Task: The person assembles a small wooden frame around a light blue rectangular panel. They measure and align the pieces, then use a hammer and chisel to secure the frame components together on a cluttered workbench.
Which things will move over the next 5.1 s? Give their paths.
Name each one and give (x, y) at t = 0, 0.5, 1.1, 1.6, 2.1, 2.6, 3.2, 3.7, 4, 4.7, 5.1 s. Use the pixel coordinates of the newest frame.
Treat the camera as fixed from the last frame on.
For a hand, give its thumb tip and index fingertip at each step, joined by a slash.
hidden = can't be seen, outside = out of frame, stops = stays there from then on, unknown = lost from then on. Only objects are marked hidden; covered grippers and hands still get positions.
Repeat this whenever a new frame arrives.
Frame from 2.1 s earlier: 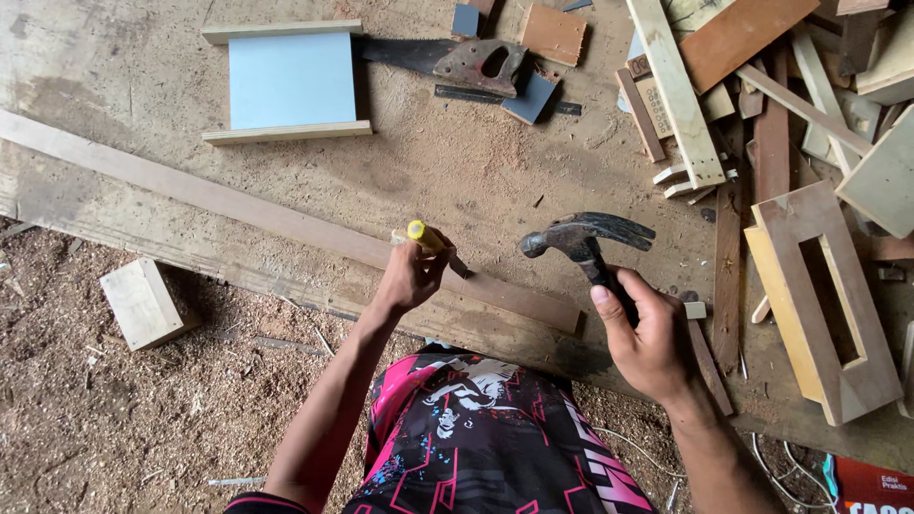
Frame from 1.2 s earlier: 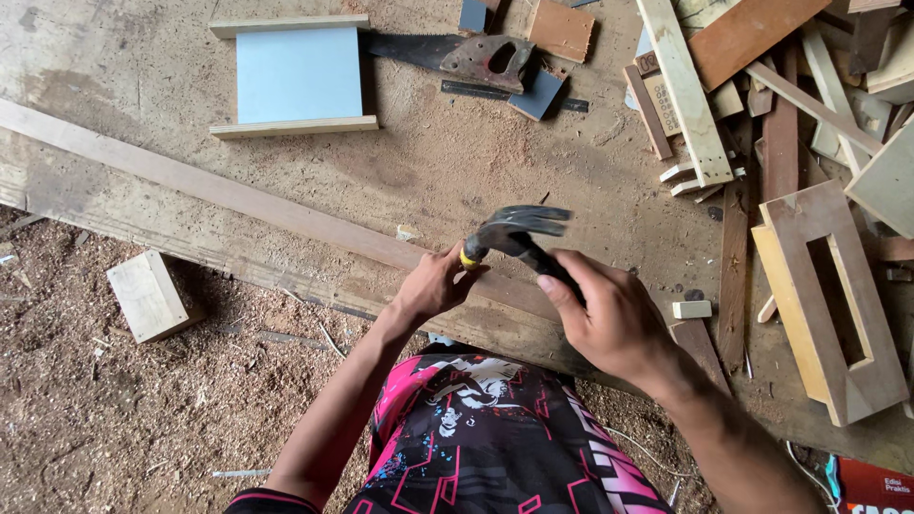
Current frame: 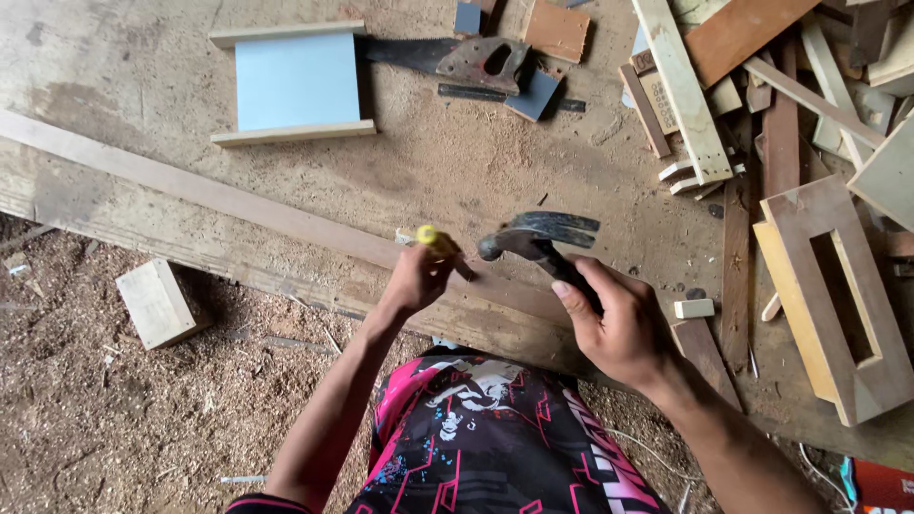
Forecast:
black claw hammer: (558, 267) (558, 274) (542, 277) (524, 275) (528, 282) (540, 286) (554, 278) (548, 286) (544, 288) (526, 301) (533, 303)
yellow-handled chisel: (447, 251) (438, 268) (456, 268) (459, 274) (462, 273) (464, 271) (412, 275) (416, 273) (417, 272) (452, 287) (461, 291)
left hand: (457, 260)/(460, 257) (446, 273)/(448, 269) (466, 279)/(464, 265) (474, 282)/(470, 264) (481, 284)/(474, 262) (464, 282)/(471, 267) (420, 273)/(420, 270) (426, 272)/(426, 269) (427, 270)/(426, 266) (462, 298)/(454, 277) (464, 301)/(472, 276)
right hand: (559, 286)/(559, 266) (560, 292)/(561, 281) (539, 295)/(531, 271) (523, 292)/(519, 272) (529, 300)/(524, 269) (532, 301)/(532, 279) (554, 298)/(553, 288) (542, 300)/(543, 286) (538, 304)/(540, 293) (522, 319)/(520, 299) (525, 319)/(525, 302)

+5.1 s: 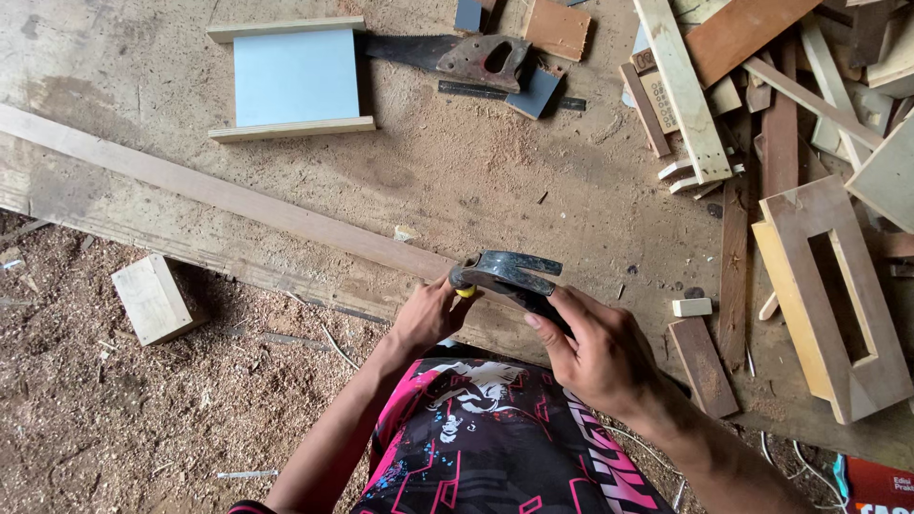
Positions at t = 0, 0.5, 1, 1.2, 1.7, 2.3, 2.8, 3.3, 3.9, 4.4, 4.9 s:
black claw hammer: (537, 303) (543, 309) (616, 297) (623, 297) (671, 285) (631, 264) stops
yellow-handled chisel: (466, 290) (424, 269) (387, 249) (448, 243) (526, 241) (535, 212) stops
long wooden strip: (264, 210) (264, 210) (264, 210) (264, 210) (264, 210) (264, 210) (279, 201) (262, 211) (349, 87) (395, 53) (400, 89)
hand saw: (444, 56) (444, 56) (444, 56) (444, 56) (444, 56) (444, 56) (444, 56) (444, 56) (444, 56) (458, 21) (486, 75)
left hand: (468, 299)/(476, 275) (466, 304)/(469, 272) (368, 239)/(360, 234) (425, 229)/(432, 232) (519, 226)/(509, 225) (514, 241)/(484, 254) (479, 253)/(430, 274) (415, 275)/(374, 288) (445, 300)/(400, 291) (459, 301)/(420, 288) (423, 285)/(388, 275)
right hand: (530, 318)/(529, 302) (535, 330)/(527, 296) (593, 318)/(591, 320) (597, 319)/(612, 303) (632, 294)/(646, 273) (595, 291)/(605, 267) (517, 309)/(523, 275) (453, 341)/(464, 314) (513, 55)/outside (487, 74)/(491, 41) (501, 142)/(515, 122)

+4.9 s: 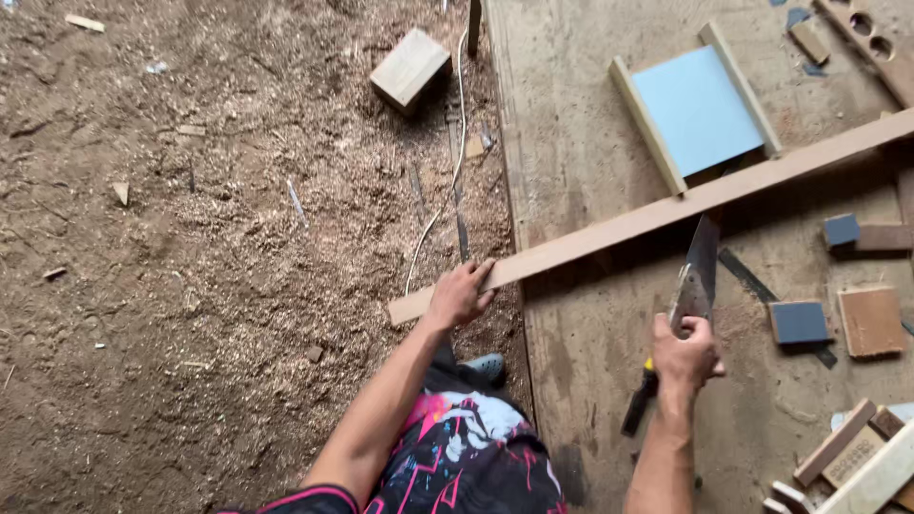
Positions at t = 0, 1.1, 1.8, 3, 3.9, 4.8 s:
long wooden strip: (668, 211) (677, 248) (670, 229) (670, 228) (702, 245) (706, 248)
hand saw: (697, 283) (594, 280) (564, 286) (570, 332) (548, 342) (555, 356)
left hand: (493, 294)/(489, 259) (478, 333)/(478, 284) (491, 313)/(471, 278) (463, 310)/(462, 286) (471, 299)/(483, 291) (473, 312)/(473, 304)
right hand: (659, 316)/(680, 323) (575, 365)/(581, 372) (577, 360)/(581, 361) (587, 401)/(588, 404) (562, 419)/(564, 421) (575, 443)/(571, 447)

